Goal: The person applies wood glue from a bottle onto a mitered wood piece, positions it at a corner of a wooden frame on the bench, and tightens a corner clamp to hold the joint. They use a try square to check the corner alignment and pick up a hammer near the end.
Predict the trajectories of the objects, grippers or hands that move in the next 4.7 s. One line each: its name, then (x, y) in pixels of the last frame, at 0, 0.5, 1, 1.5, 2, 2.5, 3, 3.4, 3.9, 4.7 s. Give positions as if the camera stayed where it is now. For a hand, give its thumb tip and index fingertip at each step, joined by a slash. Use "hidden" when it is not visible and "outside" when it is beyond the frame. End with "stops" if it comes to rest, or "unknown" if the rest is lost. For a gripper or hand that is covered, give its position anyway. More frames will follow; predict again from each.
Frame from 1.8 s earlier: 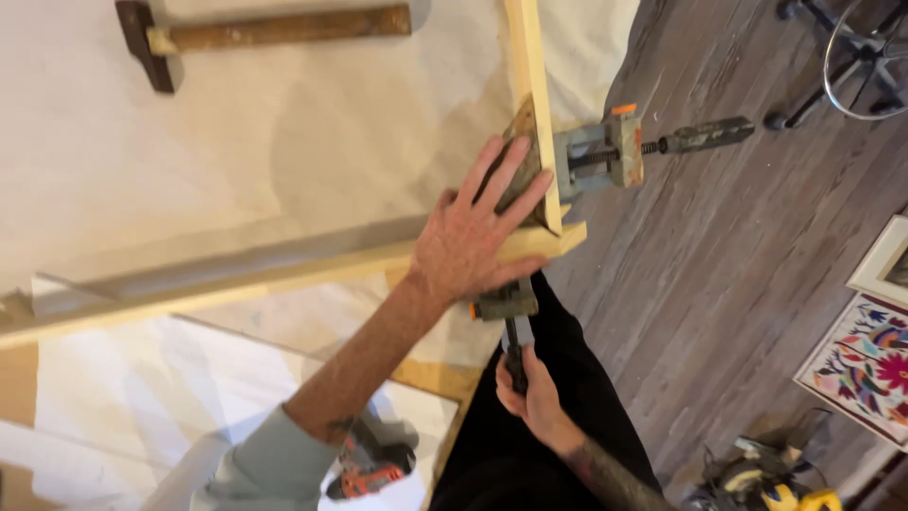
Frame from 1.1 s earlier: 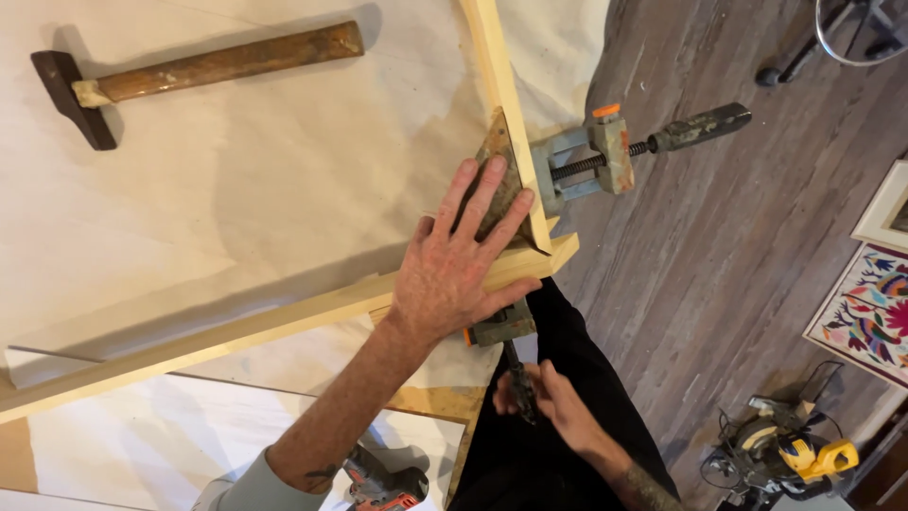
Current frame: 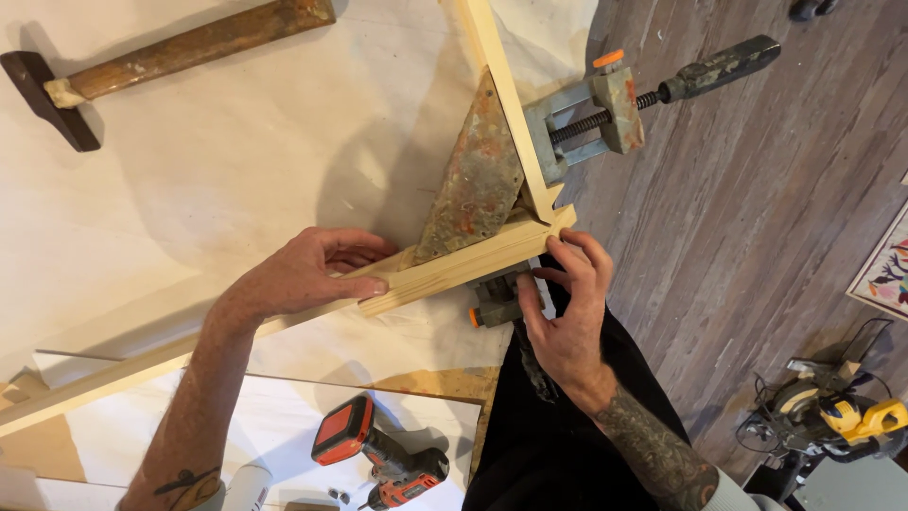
short mitered wood block: (465, 265) (434, 275) (431, 277) (431, 277) (430, 283) stops
left hand: (381, 291)/(392, 254) (380, 288)/(385, 253) (380, 287)/(386, 255) (384, 284)/(390, 258) (399, 281)/(397, 255) stops
right hand: (524, 278)/(556, 238) (527, 273)/(524, 249) (523, 273)/(522, 249) (523, 274)/(520, 250) (533, 246)/(554, 216) (535, 235)/(545, 212) (529, 236)/(540, 208) (528, 235)/(541, 209) (522, 237)/(546, 210) (595, 217)/(605, 187)

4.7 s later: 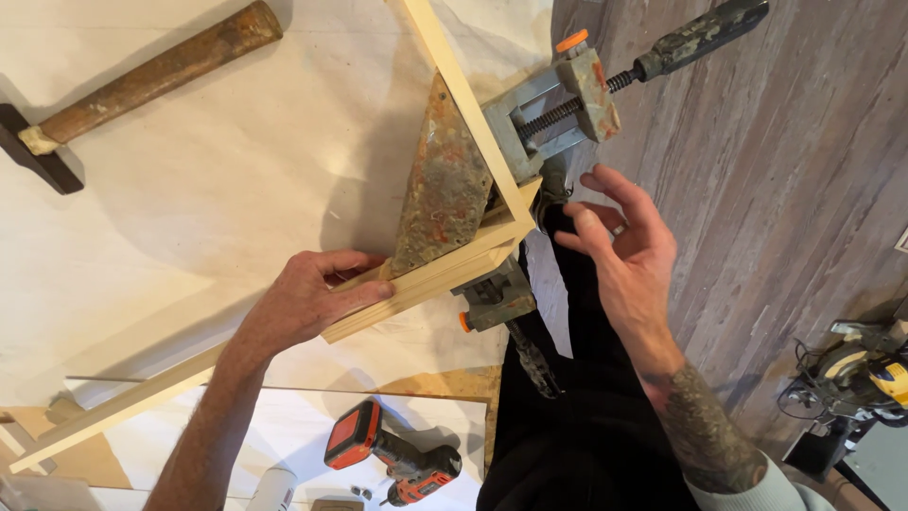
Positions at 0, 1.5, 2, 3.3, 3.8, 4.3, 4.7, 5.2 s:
short mitered wood block: (417, 292) (420, 289) (420, 288) (394, 286) (401, 283) (405, 283) stops
left hand: (386, 292)/(380, 271) (384, 288)/(378, 263) (388, 285)/(381, 266) (362, 281)/(361, 261) (368, 282)/(366, 262) (371, 283)/(368, 261) (375, 285)/(370, 263) (379, 289)/(371, 265)
right hand: (584, 214)/(595, 179) (518, 245)/(542, 200) (522, 236)/(542, 199) (534, 356)/(524, 343) (541, 346)/(519, 355) (543, 342)/(510, 360) (527, 354)/(522, 360) (523, 347)/(527, 377)

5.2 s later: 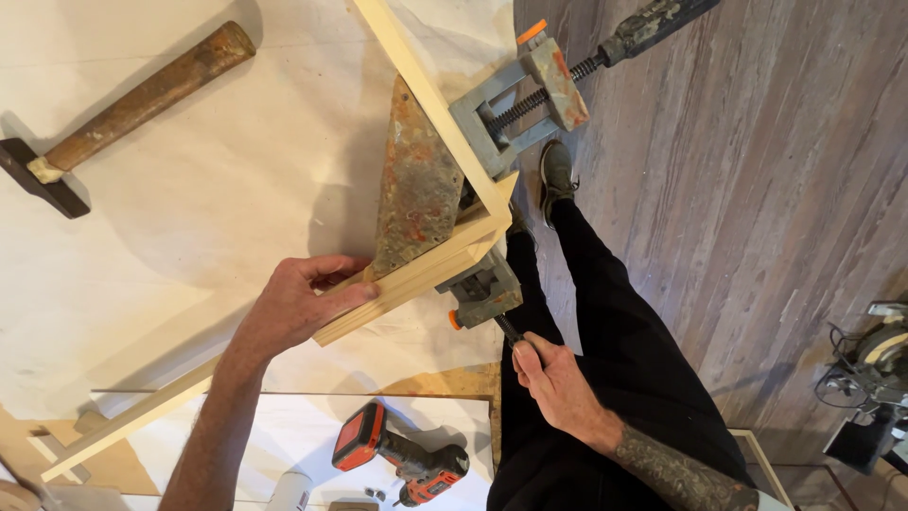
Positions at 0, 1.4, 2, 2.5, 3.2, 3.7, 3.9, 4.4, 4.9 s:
long mitered wood strip: (277, 338) (259, 350) (341, 324) stops
short mitered wood block: (403, 288) (427, 299) (420, 306) stops
black clamp screw handle: (526, 355) (545, 370) (538, 361) (539, 343) (527, 318) (528, 310) (528, 329) (540, 409) (540, 409)
black clamp screw handle: (658, 24) (658, 24) (658, 24) (623, 49) (603, 14) (591, 3) (586, 39) (590, 147) (590, 147)
left hand: (371, 292)/(366, 271) (385, 304)/(380, 279) (409, 295)/(376, 279) (566, 314)/(568, 330) (532, 292)/(533, 306) (533, 286)/(532, 300) (535, 299)/(524, 318) (564, 329)/(541, 333) (581, 429)/(572, 430)
right hand: (519, 344)/(526, 374) (549, 348)/(544, 383) (570, 315)/(566, 305) (618, 88)/(625, 31) (610, 38)/outside (608, 21)/outside (598, 56)/(623, 18) (570, 268)/(517, 220) (629, 241)/(612, 239)

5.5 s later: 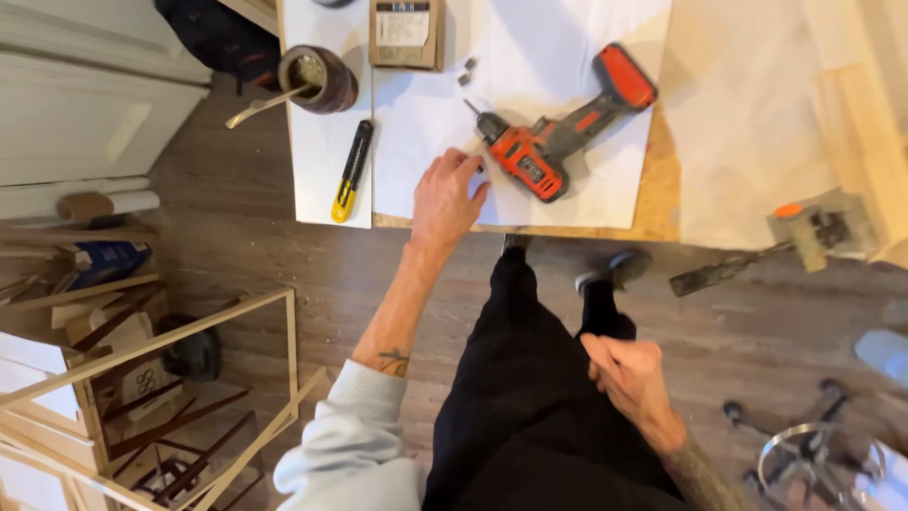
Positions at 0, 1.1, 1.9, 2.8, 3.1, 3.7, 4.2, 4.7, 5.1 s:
small metal V-nail strip: (480, 168) (402, 282) (413, 293) (507, 263) (503, 272) (476, 291) (478, 317) (500, 349) (454, 382)
small dark metal V-nail piece: hidden hidden (460, 300) (445, 196) (444, 191) (441, 182) stops
left hand: (477, 184)/(476, 159) (457, 292)/(462, 278) (462, 303)/(470, 288) (449, 203)/(450, 195) (449, 206)/(447, 190) (497, 300)/(493, 284) (502, 304)/(497, 294) (473, 329)/(462, 333) (486, 368)/(475, 357)
right hand: (590, 343)/(594, 367) (475, 299)/(468, 271) (488, 311)/(481, 287) (552, 271)/(544, 266) (552, 279)/(541, 283) (550, 293)/(544, 292) (536, 314)/(542, 313) (545, 334)/(547, 339) (547, 350)/(539, 350)

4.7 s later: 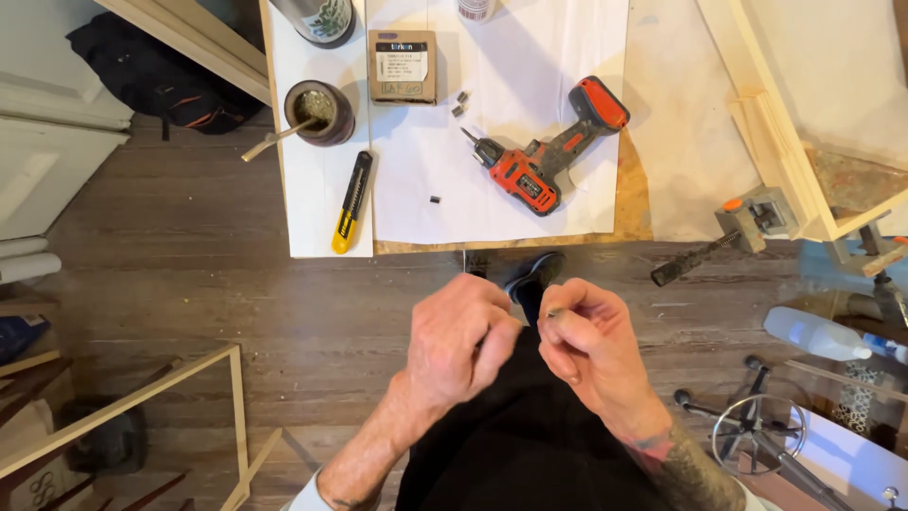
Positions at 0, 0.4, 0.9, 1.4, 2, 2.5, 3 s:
small metal V-nail strip: (553, 314) (556, 331) (546, 349) (565, 343) (604, 351) hidden hidden
left hand: (505, 310)/(501, 313) (535, 336)/(532, 324) (522, 334)/(518, 327) (535, 346)/(518, 347) (585, 337)/(591, 330) (687, 295)/(687, 283) (774, 243)/(795, 231)
right hand: (554, 314)/(558, 316) (560, 326)/(556, 325) (562, 339)/(572, 331) (569, 341)/(567, 339) (624, 355)/(624, 341) (812, 195)/(810, 189) outside

